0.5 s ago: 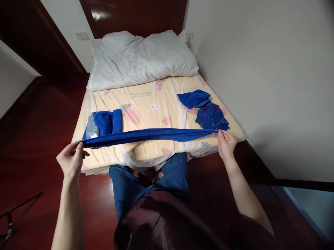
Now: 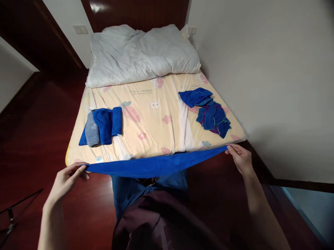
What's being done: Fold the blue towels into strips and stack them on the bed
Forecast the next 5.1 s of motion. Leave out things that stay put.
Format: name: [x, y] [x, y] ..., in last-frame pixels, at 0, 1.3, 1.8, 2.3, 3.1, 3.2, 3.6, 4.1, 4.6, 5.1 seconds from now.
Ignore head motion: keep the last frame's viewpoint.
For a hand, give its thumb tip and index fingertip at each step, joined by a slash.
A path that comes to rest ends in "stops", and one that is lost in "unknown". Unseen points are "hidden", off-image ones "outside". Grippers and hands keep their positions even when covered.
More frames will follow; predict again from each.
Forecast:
blue towel with white tag: [157, 166] [164, 134] [164, 137] [161, 137] [162, 137] [162, 137] [160, 134] [162, 133] [158, 133] [159, 133]
left hand: [88, 167]/[89, 166] [122, 153]/[124, 151] [124, 155]/[125, 155] [127, 129]/[128, 127] [129, 125]/[127, 125] [128, 125]/[126, 125] [125, 121]/[124, 121] [137, 121]/[136, 116] [142, 125]/[136, 119] [135, 123]/[126, 119]
right hand: [226, 146]/[226, 144] [206, 143]/[206, 143] [205, 143]/[203, 140] [195, 126]/[194, 123] [194, 119]/[193, 118] [194, 119]/[194, 118] [195, 114]/[195, 116] [184, 112]/[186, 110] [173, 121]/[176, 115] [192, 119]/[195, 114]

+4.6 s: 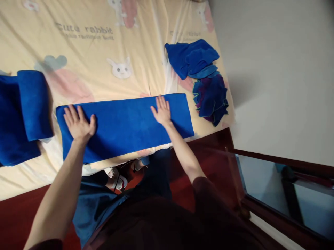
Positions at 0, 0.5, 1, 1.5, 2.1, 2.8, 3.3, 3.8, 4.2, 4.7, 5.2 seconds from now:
left hand: [96, 117]/[80, 105] [80, 112]/[57, 104] [79, 112]/[59, 106] [131, 130]/[130, 117] [123, 139]/[121, 127] [75, 153]/[60, 144] [76, 154]/[58, 144] [91, 182]/[78, 172] [111, 192]/[116, 182] [110, 195]/[114, 188] [113, 168]/[118, 162]
right hand: [152, 106]/[156, 96] [179, 100]/[184, 93] [180, 101]/[185, 95] [135, 127]/[136, 114] [136, 135]/[137, 123] [185, 125]/[191, 118] [185, 125]/[191, 118] [160, 160]/[158, 153] [143, 161]/[141, 157] [138, 150]/[138, 151] [140, 150]/[136, 149]

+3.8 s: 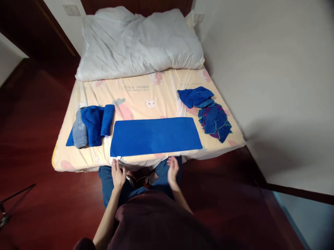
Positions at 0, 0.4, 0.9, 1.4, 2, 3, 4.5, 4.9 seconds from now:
blue towel with white tag: [156, 136] [156, 136] [156, 137] [155, 137] [154, 136] [154, 137] [157, 134] [149, 113]
left hand: [125, 167]/[119, 158] [134, 181]/[137, 177] [133, 181]/[136, 179] [140, 158]/[143, 156] [153, 121]/[155, 120] [155, 117]/[155, 115] [151, 108]/[152, 107] [112, 83]/[114, 82]
right hand: [173, 160]/[172, 157] [160, 156]/[158, 156] [157, 152]/[157, 151] [158, 152]/[155, 150] [156, 153]/[155, 153] [157, 154]/[155, 153] [167, 149]/[165, 154] [187, 113]/[187, 121]

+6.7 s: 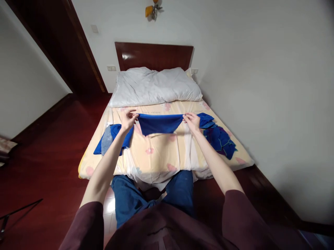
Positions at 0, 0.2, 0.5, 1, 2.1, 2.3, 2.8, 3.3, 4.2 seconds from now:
blue towel with white tag: [160, 124] [158, 124] [156, 148] [157, 149] [157, 150] [156, 150] [156, 154] [156, 153] [157, 149]
left hand: [140, 115]/[136, 112] [137, 129]/[134, 125] [142, 162]/[139, 162] [140, 163]/[139, 165] [140, 163]/[138, 164] [150, 168]/[150, 169] [151, 181]/[154, 183] [150, 184]/[153, 186] [148, 156]/[146, 150]
right hand: [182, 115]/[185, 115] [182, 129]/[184, 127] [171, 159]/[174, 160] [175, 163]/[176, 165] [170, 154]/[174, 157] [168, 142]/[171, 145] [169, 136]/[168, 135] [169, 135]/[168, 135] [154, 150]/[154, 144]

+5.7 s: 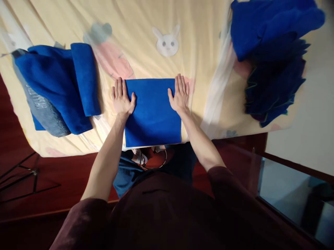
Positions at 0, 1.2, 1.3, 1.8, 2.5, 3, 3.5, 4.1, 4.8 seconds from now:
blue towel with white tag: [152, 112] [152, 114] [152, 114] [152, 119] [153, 124] [153, 124] [152, 124] [153, 127] [153, 127]
left hand: [135, 93]/[124, 80] [140, 139]/[136, 126] [135, 142]/[131, 129] [133, 144]/[128, 131] [132, 154]/[135, 147] [128, 151]/[134, 144] [125, 149]/[129, 145] [127, 150]/[129, 146] [127, 147]/[127, 143]
right hand: [170, 90]/[176, 76] [163, 131]/[166, 117] [168, 132]/[172, 119] [171, 134]/[174, 121] [178, 147]/[174, 141] [178, 144]/[173, 138] [182, 146]/[176, 141] [182, 146]/[177, 142] [180, 143]/[180, 144]

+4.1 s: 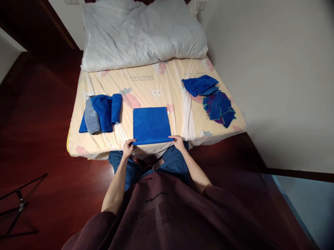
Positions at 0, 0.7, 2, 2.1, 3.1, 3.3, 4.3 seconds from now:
left hand: [134, 143]/[136, 141] [134, 140]/[134, 141] [138, 144]/[137, 138] [140, 144]/[141, 138] [137, 140]/[141, 133] [135, 144]/[141, 138] [133, 141]/[132, 142]
right hand: [173, 141]/[168, 138] [171, 137]/[171, 140] [171, 137]/[170, 133] [167, 139]/[166, 134] [166, 138]/[161, 132] [170, 140]/[163, 135] [170, 136]/[170, 139]

